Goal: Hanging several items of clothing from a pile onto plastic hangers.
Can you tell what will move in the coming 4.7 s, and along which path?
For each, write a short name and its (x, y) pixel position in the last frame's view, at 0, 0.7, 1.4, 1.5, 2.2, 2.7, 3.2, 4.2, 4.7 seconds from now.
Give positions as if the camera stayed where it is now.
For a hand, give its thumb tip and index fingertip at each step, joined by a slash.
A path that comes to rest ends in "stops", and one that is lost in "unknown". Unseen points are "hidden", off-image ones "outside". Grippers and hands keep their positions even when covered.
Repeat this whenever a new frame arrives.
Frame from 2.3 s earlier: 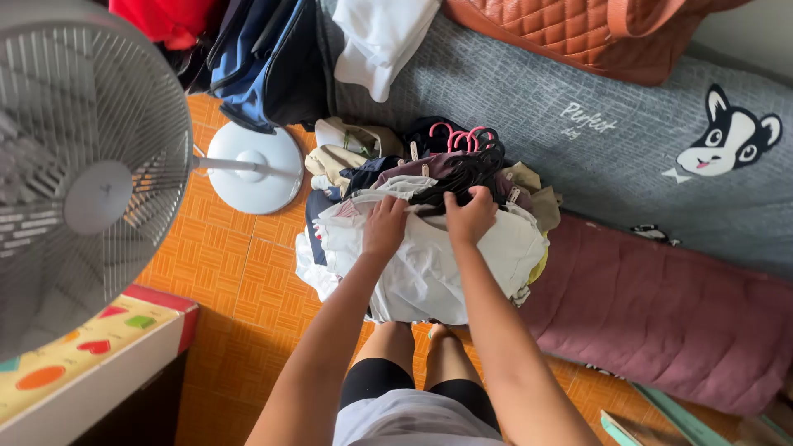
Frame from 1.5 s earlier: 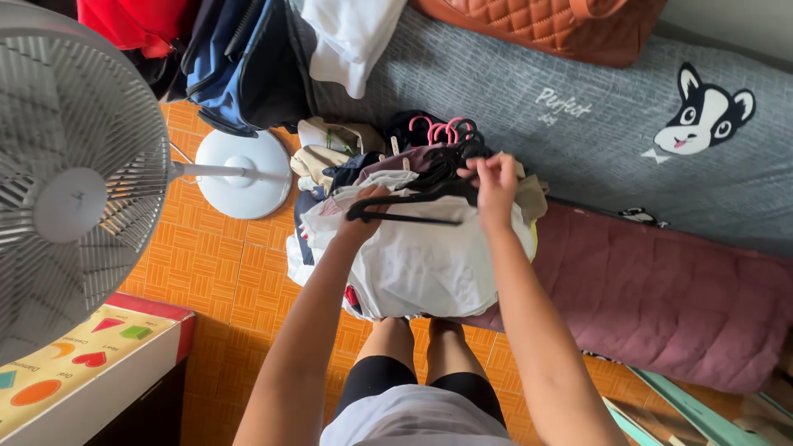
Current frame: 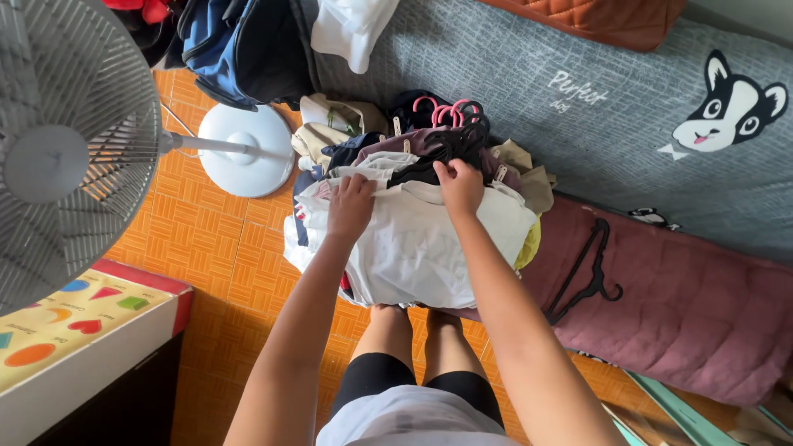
black plastic hanger: (424, 172) (511, 137) (596, 294) (597, 288) (594, 269) (594, 269) (594, 269) (594, 269) hidden
black plastic hanger: hidden hidden hidden hidden (416, 172) (457, 179) (433, 141) (577, 160) (586, 258)
left hand: (372, 200)/(375, 184) (349, 188)/(351, 182) (359, 188)/(366, 167) (358, 186)/(363, 172) (362, 176)/(362, 174) (362, 163)/(362, 161) (380, 165)/(380, 159) (469, 179)/(463, 151) (401, 179)/(403, 153)
right hand: (434, 164)/(449, 172) (544, 180)/(533, 184) (637, 317)/(614, 296) (636, 312)/(622, 313) (422, 154)/(435, 168) (501, 174)/(498, 180) (472, 131)/(465, 133) (545, 196)/(543, 190) (632, 278)/(605, 278)

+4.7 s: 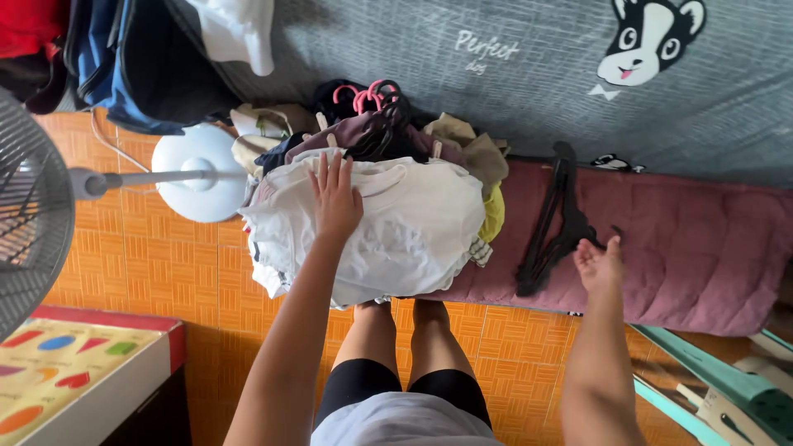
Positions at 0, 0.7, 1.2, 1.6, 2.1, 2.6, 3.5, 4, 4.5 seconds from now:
black plastic hanger: (564, 225) (544, 232) (544, 232) (544, 232) hidden hidden hidden hidden hidden
black plastic hanger: hidden (374, 169) (430, 160) (379, 114) (480, 99) (487, 99) (518, 208) (537, 302) (470, 241)
left hand: (354, 188)/(349, 161) (340, 187)/(330, 173) (315, 194)/(319, 194) (373, 224)/(368, 199) (413, 194)/(421, 179) (410, 185)/(410, 185) (441, 225)/(444, 217) (404, 257)/(406, 210) (398, 234)/(415, 216)
right hand: (617, 236)/(591, 240) (390, 140)/(402, 138) (479, 136)/(472, 140) (475, 114)/(462, 113) (532, 124)/(520, 123) (528, 116)/(520, 119) (501, 197)/(499, 197) (518, 244)/(509, 244) (418, 211)/(409, 215)

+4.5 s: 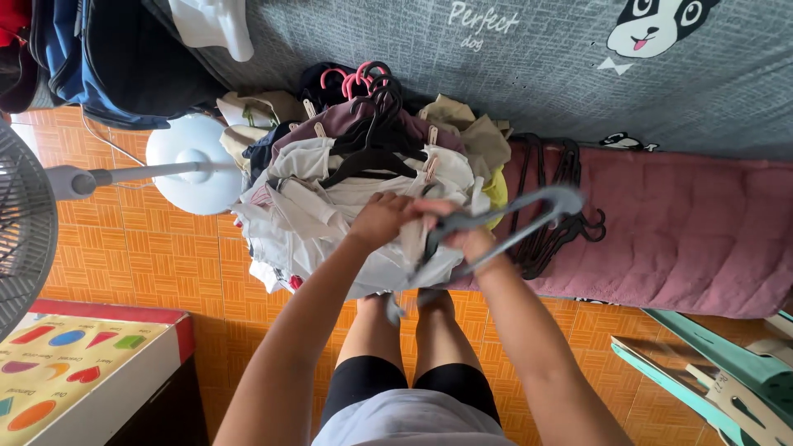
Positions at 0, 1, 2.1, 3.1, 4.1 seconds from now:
black plastic hanger: (477, 235) (546, 235) (546, 235) hidden hidden
black plastic hanger: (369, 164) (369, 164) (362, 165) (467, 200) (510, 202)
beige clothespin: (430, 167) (435, 175) hidden hidden (452, 218)
left hand: (403, 227)/(420, 209) (311, 187)/(300, 186) (307, 171)/(309, 170) (345, 174)/(348, 163) (406, 228)/(414, 217)
right hand: (424, 204)/(414, 208) (447, 172)/(454, 172) (374, 150)/(396, 148) (503, 175)/(504, 189) (462, 218)/(451, 214)

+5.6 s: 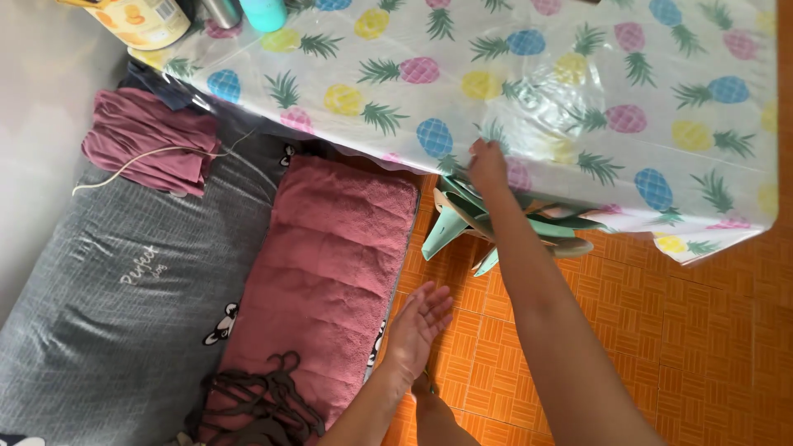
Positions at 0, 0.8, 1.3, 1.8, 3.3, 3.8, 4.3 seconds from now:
black plastic hanger: outside outside outside outside outside (224, 405) (221, 380)
black plastic hanger: outside outside outside outside (240, 409) (250, 379) (235, 374)
left hand: (417, 292)/(431, 282) outside outside outside outside (266, 415)/(257, 411) (250, 375)/(236, 383)
right hand: (478, 158)/(473, 149) outside outside outside (249, 355)/(256, 354) (278, 363)/(296, 350) (269, 355)/(278, 341)

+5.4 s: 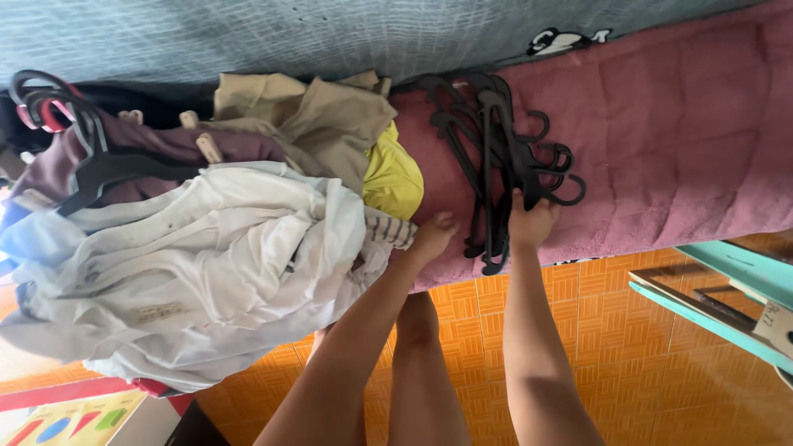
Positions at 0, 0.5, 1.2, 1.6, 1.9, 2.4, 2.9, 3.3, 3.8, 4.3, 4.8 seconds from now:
black plastic hanger: (502, 161) (487, 168) hidden hidden hidden hidden hidden hidden hidden hidden hidden
black plastic hanger: (514, 173) (487, 182) (376, 230) hidden hidden hidden hidden hidden hidden hidden hidden
black plastic hanger: (121, 168) (121, 168) (132, 171) (175, 103) (98, 232) (284, 68) (314, 6) (500, 187) (464, 190) hidden hidden
beige clothespin: hidden hidden hidden hidden hidden (197, 149) (197, 149) (197, 149) (208, 139) (152, 118) hidden
beige clothespin: hidden hidden hidden hidden hidden hidden (51, 186) (51, 186) (51, 186) (85, 187) (84, 177)
left hand: (457, 226)/(451, 211) (321, 323)/(326, 304) (103, 205)/(108, 202) (68, 216)/(71, 215) (127, 203)/(114, 186) (91, 208)/(49, 189) (244, 203)/(226, 175) (216, 283)/(232, 252) (152, 206)/(148, 211) (130, 180)/(114, 163) (122, 162)/(127, 156)
right hand: (516, 188)/(537, 193) (480, 191)/(492, 186) (201, 175)/(157, 150) (235, 132)/(244, 96) (113, 160)/(133, 134) (340, 97)/(336, 88) (358, 76)/(342, 73) (515, 178)/(535, 160) (249, 104)/(260, 92) (242, 53)/(247, 35) (161, 98)/(196, 104)

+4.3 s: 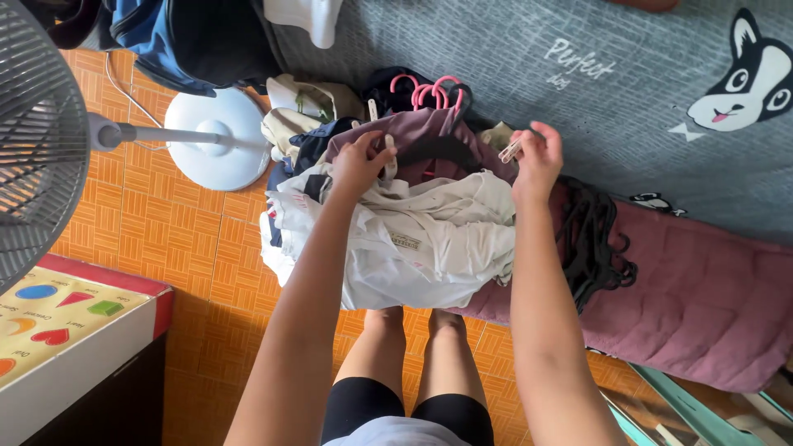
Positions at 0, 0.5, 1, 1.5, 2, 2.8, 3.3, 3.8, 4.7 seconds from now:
black plastic hanger: (440, 149) (435, 149) (479, 153) (611, 150) (583, 256) hidden hidden hidden hidden
beige clothespin: (509, 151) hidden hidden hidden hidden outside outside outside hidden
beige clothespin: (390, 149) (384, 140) hidden hidden hidden outside outside outside hidden
left hand: (395, 154)/(380, 136) (382, 137)/(383, 135) (388, 166)/(383, 156) (395, 190)/(392, 172) (458, 255)/(466, 229) outside outside outside (412, 247)/(413, 233)
right hand: (527, 132)/(533, 125) (451, 123)/(462, 135) (514, 129)/(521, 149) (650, 137)/(624, 139) (591, 267)/(580, 280) outside outside outside (450, 217)/(447, 217)

